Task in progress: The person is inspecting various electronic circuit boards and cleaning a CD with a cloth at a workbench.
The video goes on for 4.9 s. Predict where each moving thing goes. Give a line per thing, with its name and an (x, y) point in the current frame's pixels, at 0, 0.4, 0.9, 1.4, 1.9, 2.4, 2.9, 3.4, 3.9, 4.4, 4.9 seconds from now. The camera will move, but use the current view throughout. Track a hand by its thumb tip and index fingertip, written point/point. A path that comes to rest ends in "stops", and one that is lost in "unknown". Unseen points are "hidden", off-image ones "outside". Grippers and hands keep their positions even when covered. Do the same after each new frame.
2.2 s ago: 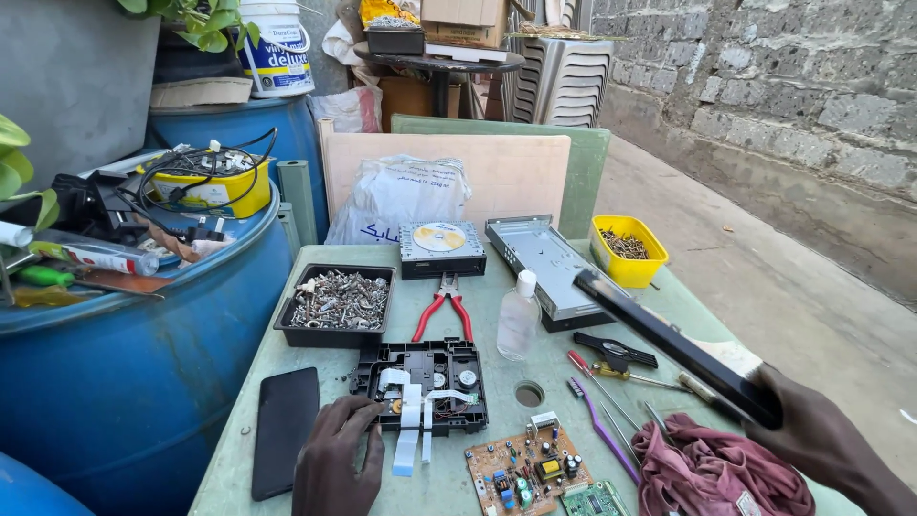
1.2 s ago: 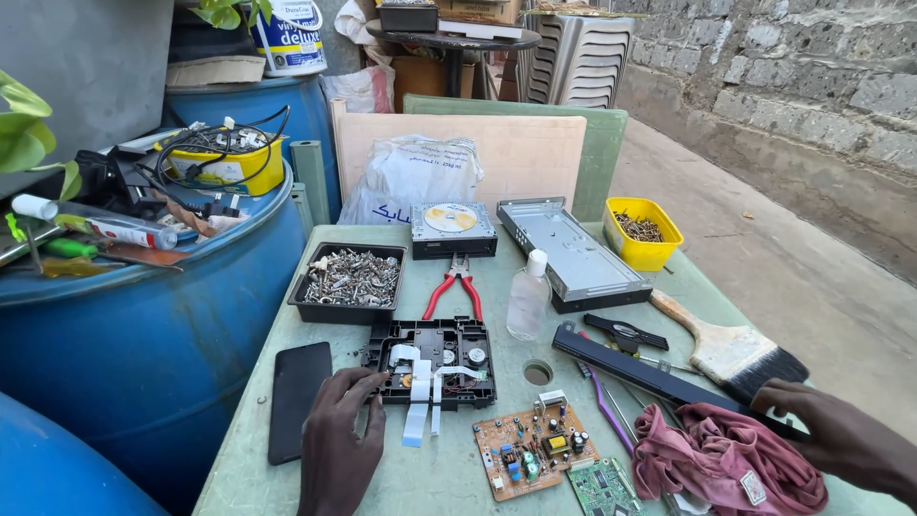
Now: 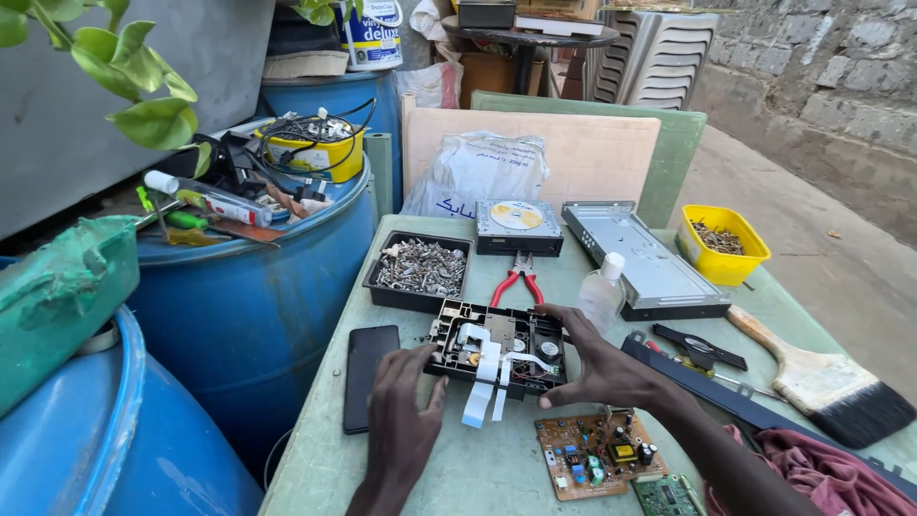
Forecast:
black DVD drive mechanism with ribbon cables: (497, 348) (525, 381) (474, 448) (458, 509) (467, 509) (459, 509) (468, 507) stops
black disc clamp bracket: (699, 350) (699, 350) (699, 350) (699, 350) (699, 350) (699, 350) (699, 350) (699, 350) (702, 326) (523, 469) (489, 476)
left hand: (442, 382)/(434, 342) (463, 383)/(464, 339) (399, 387)/(409, 385) (388, 459)/(362, 461) (392, 471)/(371, 462) (384, 483)/(364, 458) (412, 443)/(401, 415) (433, 396)/(435, 390) (420, 395)/(428, 393) (447, 414)/(457, 405) (464, 435)/(473, 403)
right hand: (542, 402)/(534, 308) (609, 352)/(555, 357) (571, 476)/(561, 425) outside/(541, 490) (541, 514)/(536, 489) outside/(545, 481) (598, 512)/(593, 444) (742, 360)/(713, 325) (726, 353)/(714, 322) outside/(537, 433) outside/(516, 440)

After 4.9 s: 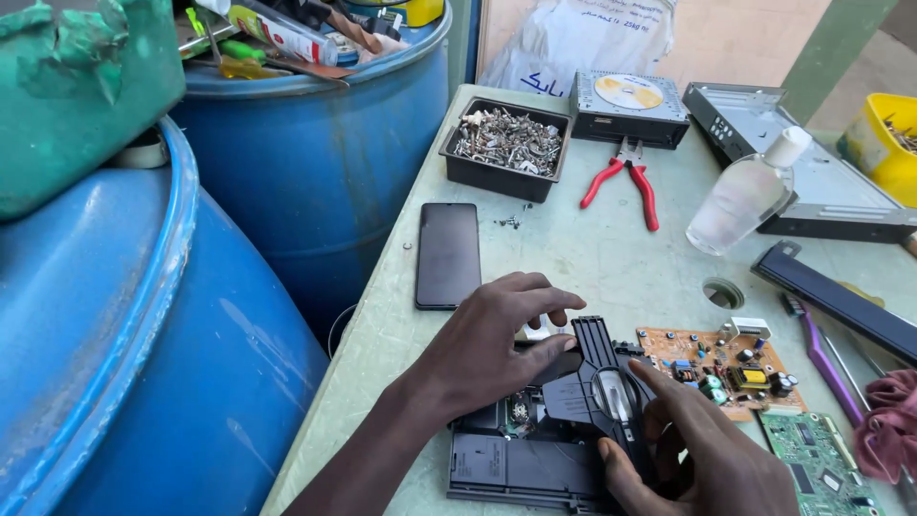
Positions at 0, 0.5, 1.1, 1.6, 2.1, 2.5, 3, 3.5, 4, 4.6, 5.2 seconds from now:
black disc clamp bracket: (608, 394) (584, 380) hidden hidden hidden (653, 433) stops
CD with white and yellow label: (628, 92) (628, 92) (624, 90) (614, 91) (626, 130) (646, 310) (608, 424) (645, 449) (629, 462) (661, 455) (618, 510)
pink cleaning cloth: (891, 427) (891, 427) (891, 427) (891, 427) (891, 427) (891, 427) (876, 422) outside outside outside outside
left hand: (571, 343)/(585, 306) (561, 305)/(582, 301) unknown
right hand: (606, 443)/(627, 358) (617, 388)/(632, 303) (633, 120)/(636, 94) (633, 109)/(630, 99) (670, 119)/(652, 133) (715, 303)/(659, 303) outside outside outside/(612, 515) outside/(584, 486) (668, 508)/(671, 493)

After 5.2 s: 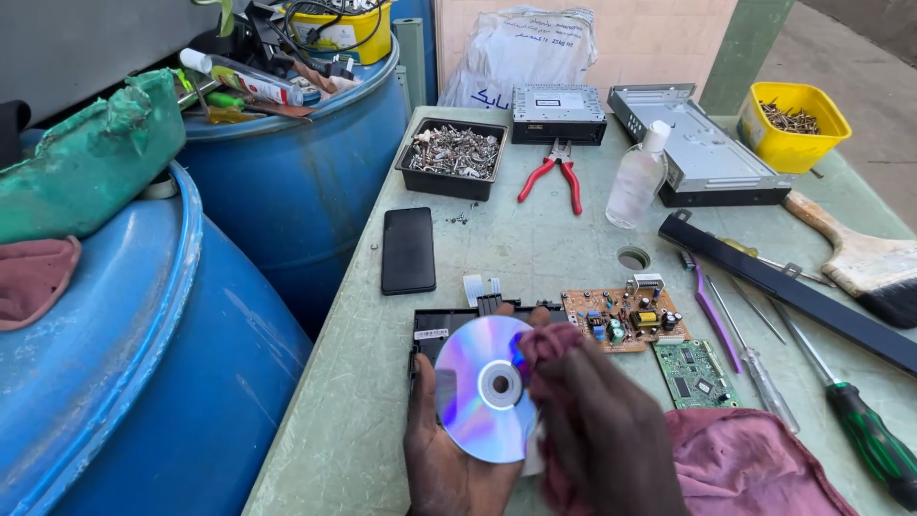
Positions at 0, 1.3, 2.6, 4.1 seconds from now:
CD with white and yellow label: (496, 387) (474, 367) (468, 420) (485, 338)
pink cleaning cloth: (688, 451) (620, 454) (631, 444) (538, 361)
left hand: (419, 355)/(507, 313) (407, 372)/(459, 307) (434, 375)/(498, 344) (413, 316)/(481, 264)
right hand: (546, 395)/(546, 384) (463, 459)/(449, 443) (490, 376)/(484, 360) (560, 398)/(551, 387)

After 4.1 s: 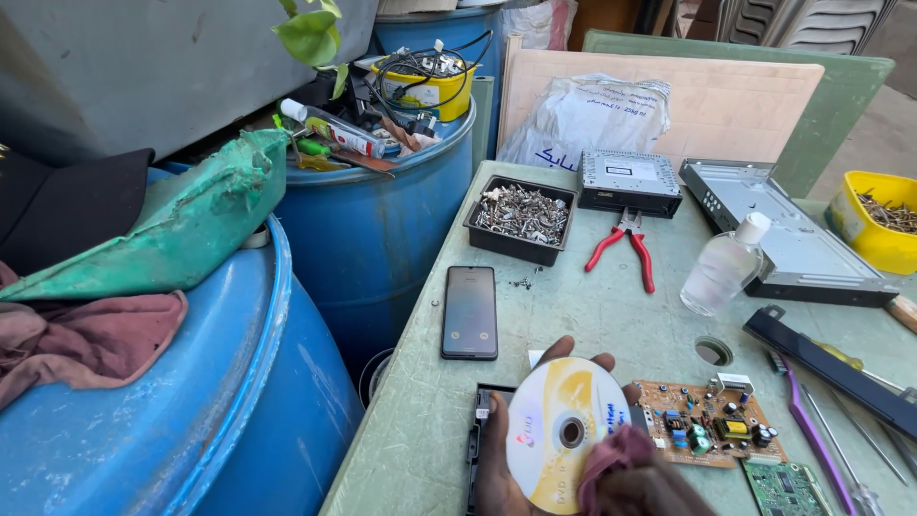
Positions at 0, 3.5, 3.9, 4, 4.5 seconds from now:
black disc clamp bracket: (584, 421) (584, 421) (584, 421) (584, 421) (570, 439)
CD with white and yellow label: (569, 433) (581, 363) (568, 359) (568, 358) (518, 325)
pink cleaning cloth: (619, 462) (813, 237) (785, 236) stops
left hand: (493, 397)/(566, 345) (527, 313)/(601, 300) (517, 305)/(585, 298) (513, 298)/(585, 296) (462, 282)/(527, 269)
right hand: (637, 504)/(626, 490) (813, 221)/(836, 196) (736, 326)/(731, 265) (675, 386)/(658, 301) (563, 476)/(577, 393)

